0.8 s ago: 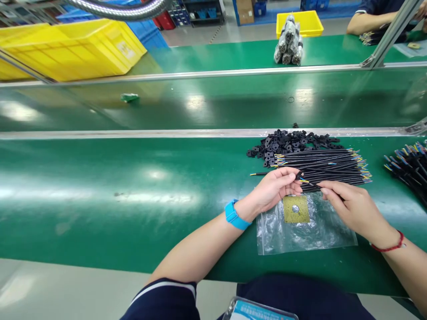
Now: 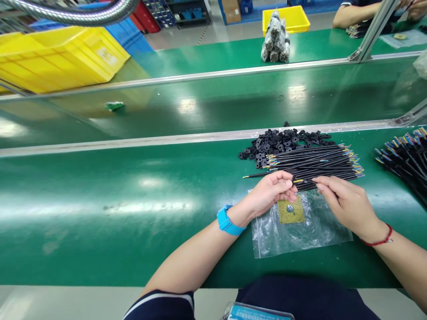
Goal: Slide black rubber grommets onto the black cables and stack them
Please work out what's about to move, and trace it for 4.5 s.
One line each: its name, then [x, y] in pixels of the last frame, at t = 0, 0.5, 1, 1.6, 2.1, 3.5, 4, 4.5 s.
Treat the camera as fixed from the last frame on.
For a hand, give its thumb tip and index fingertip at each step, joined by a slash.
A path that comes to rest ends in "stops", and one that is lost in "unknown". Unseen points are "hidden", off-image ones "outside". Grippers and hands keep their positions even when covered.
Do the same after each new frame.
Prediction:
black cable with colored wire ends: [339, 190] [343, 193] [340, 200] [338, 210] [336, 199] hidden hidden hidden
black rubber grommet: [293, 180] [293, 180] [297, 184] [303, 202] [305, 195] hidden hidden hidden
black cable with colored wire ends: hidden hidden hidden hidden hidden [324, 183] [350, 206] [352, 207]
left hand: [296, 183]/[291, 181] [295, 183]/[290, 181] [301, 190]/[294, 185] [304, 204]/[302, 205] [304, 199]/[300, 199] [264, 179]/[260, 180] [261, 160]/[264, 156] [259, 159]/[262, 160]
right hand: [320, 187]/[312, 182] [319, 189]/[312, 183] [313, 196]/[306, 192] [308, 201]/[312, 212] [311, 199]/[309, 199] [293, 186]/[279, 178] [317, 200]/[309, 195] [317, 201]/[305, 201]

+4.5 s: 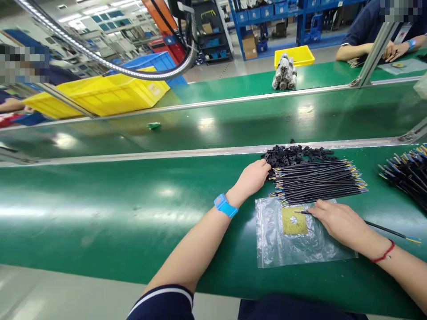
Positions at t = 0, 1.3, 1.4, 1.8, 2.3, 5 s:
black cable with colored wire ends: [357, 221] [351, 207] [349, 205] [351, 205] [358, 204] hidden
black rubber grommet: hidden [265, 165] [281, 174] [303, 182] [304, 182] hidden
left hand: [266, 172]/[269, 173] [270, 170]/[267, 167] [281, 171]/[277, 170] [305, 184]/[305, 179] [306, 186]/[310, 179] [259, 187]/[262, 181]
right hand: [321, 214]/[310, 213] [325, 201]/[313, 196] [326, 201]/[314, 195] [330, 200]/[318, 192] [329, 200]/[318, 192] unknown

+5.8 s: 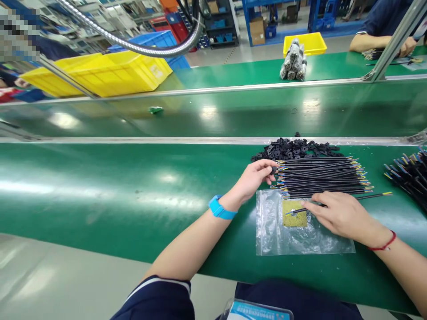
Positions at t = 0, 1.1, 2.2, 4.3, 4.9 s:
black cable with colored wire ends: [340, 202] [348, 205] [342, 216] hidden hidden
black rubber grommet: [274, 170] [298, 189] [306, 205] hidden hidden
left hand: [274, 169]/[277, 166] [300, 192]/[297, 188] [308, 210]/[305, 209] [262, 177]/[264, 173] [264, 178]/[266, 180]
right hand: [319, 209]/[306, 203] [323, 202]/[317, 200] [316, 210]/[317, 222] [395, 168]/[397, 154] [313, 166]/[310, 167]

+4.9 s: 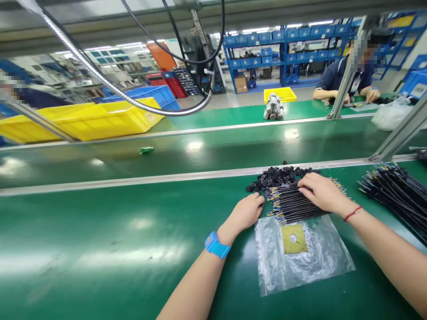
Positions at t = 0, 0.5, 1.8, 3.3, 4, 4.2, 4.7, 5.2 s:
black cable with colored wire ends: hidden [390, 152] [345, 228] [337, 222] [334, 233] [333, 236] [333, 230] [334, 237]
black rubber grommet: hidden hidden [267, 193] [293, 215] [300, 222] [302, 229] [304, 224] [303, 231]
left hand: [260, 206]/[262, 208] [259, 205]/[262, 206] [265, 195]/[267, 191] [298, 218]/[293, 214] [304, 229]/[297, 225] [302, 234]/[303, 233] [301, 227]/[299, 218] [301, 237]/[304, 235]
right hand: [302, 188]/[300, 190] [404, 154]/[406, 156] [319, 229]/[307, 220] [316, 217]/[312, 218] [312, 231]/[308, 235] [310, 235]/[321, 251] [308, 226]/[305, 231] [306, 233]/[308, 245]

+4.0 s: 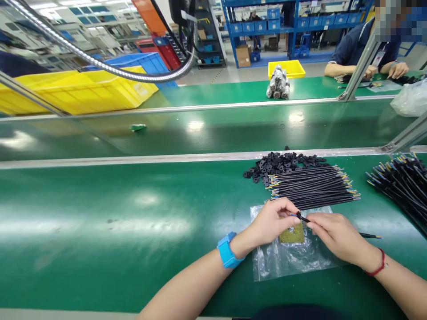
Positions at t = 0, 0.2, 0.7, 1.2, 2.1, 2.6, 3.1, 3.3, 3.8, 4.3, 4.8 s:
black cable with colored wire ends: hidden hidden hidden hidden hidden hidden [326, 184] [343, 216] [346, 234] [336, 221] [338, 227]
black rubber grommet: hidden hidden hidden hidden hidden hidden [250, 177] [263, 179] [281, 196] [285, 200] [288, 205]
left hand: [303, 223]/[296, 217] [300, 227]/[301, 225] [299, 219]/[298, 210] [299, 230]/[302, 227] [247, 178]/[251, 176] [249, 176]/[249, 167] [255, 178]/[256, 174] [264, 183]/[263, 177] [283, 202]/[284, 194] [282, 205]/[291, 197] [287, 208]/[296, 202]
right hand: [311, 224]/[306, 228] [309, 229]/[319, 244] [307, 219]/[304, 223] [304, 226]/[305, 237] [316, 203]/[308, 202] [302, 201]/[300, 202] [315, 186]/[301, 175] [316, 213]/[301, 204] [320, 225]/[306, 221] [315, 211]/[302, 207] [311, 219]/[300, 210]

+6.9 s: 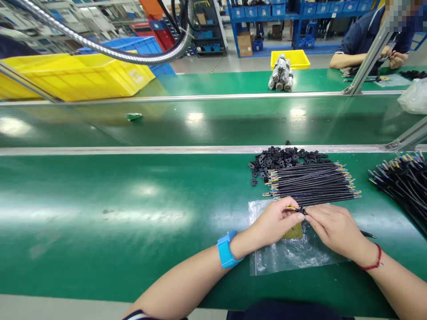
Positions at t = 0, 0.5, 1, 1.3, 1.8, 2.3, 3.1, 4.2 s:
black cable with colored wire ends: hidden hidden hidden hidden [328, 207] [341, 211] [336, 217] [332, 217]
black rubber grommet: hidden hidden hidden hidden [256, 173] [279, 187] [287, 199] [303, 210]
left hand: [304, 216]/[298, 215] [263, 177]/[265, 174] [255, 180]/[255, 179] [257, 176]/[259, 173] [257, 176]/[261, 172] [278, 190]/[280, 185] [288, 202]/[292, 197] [299, 218]/[298, 211]

